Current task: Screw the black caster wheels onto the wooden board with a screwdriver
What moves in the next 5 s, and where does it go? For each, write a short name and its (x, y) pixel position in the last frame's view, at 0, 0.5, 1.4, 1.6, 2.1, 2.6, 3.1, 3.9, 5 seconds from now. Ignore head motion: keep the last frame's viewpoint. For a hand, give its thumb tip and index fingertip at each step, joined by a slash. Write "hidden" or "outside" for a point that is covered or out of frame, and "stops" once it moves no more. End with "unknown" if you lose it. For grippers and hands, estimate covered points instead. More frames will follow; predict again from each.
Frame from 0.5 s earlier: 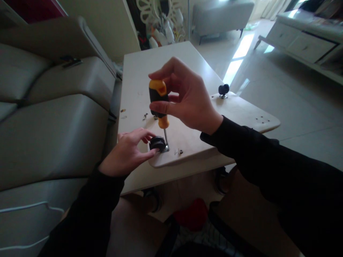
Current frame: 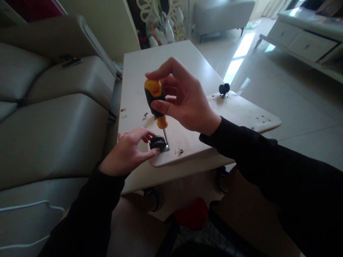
yellow and black screwdriver: (159, 112) (174, 82) (173, 109) (173, 111) (173, 114) (172, 113) (173, 106) (172, 114) (167, 119)
left hand: (158, 148)/(157, 140) (158, 150)/(155, 138) (159, 150)/(156, 134) (159, 150)/(157, 135) (158, 150)/(156, 136) (159, 150)/(159, 133) (158, 150)/(159, 134) (159, 149)/(158, 134) (128, 121)/(128, 119)
right hand: (146, 102)/(146, 81) (176, 62)/(193, 29) (161, 95)/(167, 70) (158, 99)/(167, 74) (163, 104)/(172, 76) (160, 106)/(168, 77) (165, 105)/(175, 71) (167, 108)/(177, 77) (166, 109)/(169, 83)

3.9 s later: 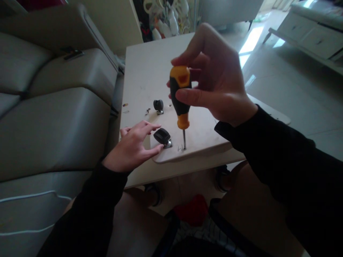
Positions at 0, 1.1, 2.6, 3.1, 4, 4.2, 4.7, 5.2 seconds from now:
yellow and black screwdriver: (182, 107) (176, 112) (125, 103) (134, 83) (215, 91) (211, 90) (212, 94) (212, 94)
small dark screw: hidden hidden hidden (120, 127) (166, 132) (152, 138) (157, 142) (158, 139)
left hand: (163, 145)/(162, 129) (131, 116)/(131, 114) (115, 113)/(115, 110) (116, 114)/(116, 112) (157, 140)/(161, 133) (159, 139)/(162, 132) (165, 138)/(169, 133) (165, 137)/(168, 136)
right hand: (178, 100)/(191, 64) (175, 101)/(180, 72) (123, 102)/(126, 91) (130, 67)/(132, 34) (235, 61)/(249, 43) (232, 59)/(250, 39) (233, 63)/(244, 48) (232, 62)/(245, 53)

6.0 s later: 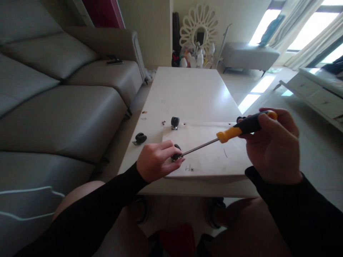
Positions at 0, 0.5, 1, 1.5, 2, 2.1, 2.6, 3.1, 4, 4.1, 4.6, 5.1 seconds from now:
left hand: (182, 157)/(180, 156) (180, 156)/(180, 157) (180, 156)/(180, 157) (180, 156)/(180, 157) (180, 156)/(180, 157) (180, 156)/(180, 157) (180, 156)/(180, 158) (180, 156)/(180, 158) (180, 156)/(179, 158) (180, 156)/(179, 158) (180, 157)/(180, 156) (169, 149)/(168, 146)

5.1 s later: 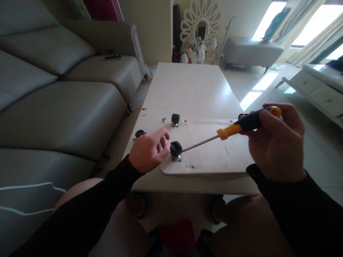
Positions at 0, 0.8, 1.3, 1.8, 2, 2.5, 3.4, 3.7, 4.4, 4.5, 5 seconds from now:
yellow and black screwdriver: (233, 130) (214, 139) (204, 140) (194, 138) (186, 136) (176, 130) (169, 135) (165, 135) stops
small dark screw: (180, 152) (172, 158) (167, 158) (162, 160) (159, 162) (161, 167) (161, 167) (159, 167) stops
left hand: (169, 146)/(168, 143) (173, 146)/(175, 140) (171, 147)/(175, 140) (169, 143)/(172, 137) (170, 143)/(172, 137) (171, 139)/(172, 136) (170, 139)/(170, 137) stops
right hand: (256, 114)/(266, 108) (223, 135)/(245, 116) (210, 139)/(237, 119) (199, 136)/(219, 113) (192, 131)/(206, 108) (171, 119)/(179, 97) (167, 127)/(175, 107) (164, 126)/(175, 112) (170, 129)/(178, 111) (168, 131)/(177, 111) (163, 131)/(173, 108)

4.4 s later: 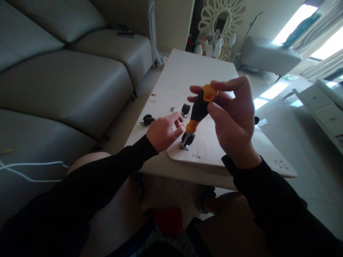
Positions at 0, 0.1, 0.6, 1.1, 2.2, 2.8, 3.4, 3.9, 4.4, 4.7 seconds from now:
yellow and black screwdriver: (197, 115) (196, 116) (195, 116) (197, 117) (198, 116) (196, 116) (199, 117) (256, 96) (253, 107) (247, 102)
left hand: (183, 126)/(182, 124) (184, 126)/(182, 124) (183, 125)/(182, 124) (184, 124)/(182, 123) (184, 125)/(183, 124) (183, 125)/(182, 123) (183, 125)/(182, 123) (183, 124)/(180, 126) (186, 131)/(186, 129) (172, 112)/(171, 111)
right hand: (203, 109)/(212, 92) (200, 110)/(211, 92) (195, 109)/(207, 89) (195, 112)/(211, 89) (210, 111)/(218, 90) (201, 114)/(217, 90) (203, 112)/(229, 82) (276, 88)/(303, 67) (269, 98)/(285, 90) (260, 103)/(291, 85)

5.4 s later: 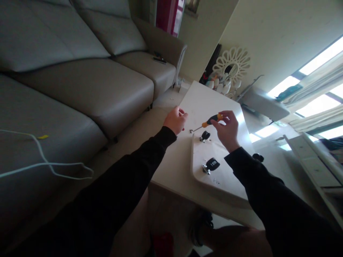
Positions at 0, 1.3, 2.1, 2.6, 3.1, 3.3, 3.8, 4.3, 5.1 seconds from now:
yellow and black screwdriver: (208, 123) (204, 121) (218, 122) (217, 124) (219, 125) (225, 128) (254, 154) (255, 159) (253, 160)
small dark screw: hidden hidden hidden hidden (194, 135) (197, 136) (211, 149) (214, 152) (216, 154)
left hand: (186, 114)/(184, 115) (189, 120)/(187, 120) (191, 137)/(190, 135) (192, 138)/(191, 136) (188, 138)/(188, 137) (187, 139)/(188, 138) (203, 142)/(208, 136) (214, 155)/(220, 149) (216, 153)/(217, 155)
right hand: (211, 120)/(218, 115) (207, 120)/(214, 114) (224, 118)/(236, 113) (223, 121)/(235, 115) (225, 121)/(236, 116) (233, 124)/(245, 120) (270, 155)/(286, 155) (277, 160)/(285, 162) (274, 160)/(280, 161)

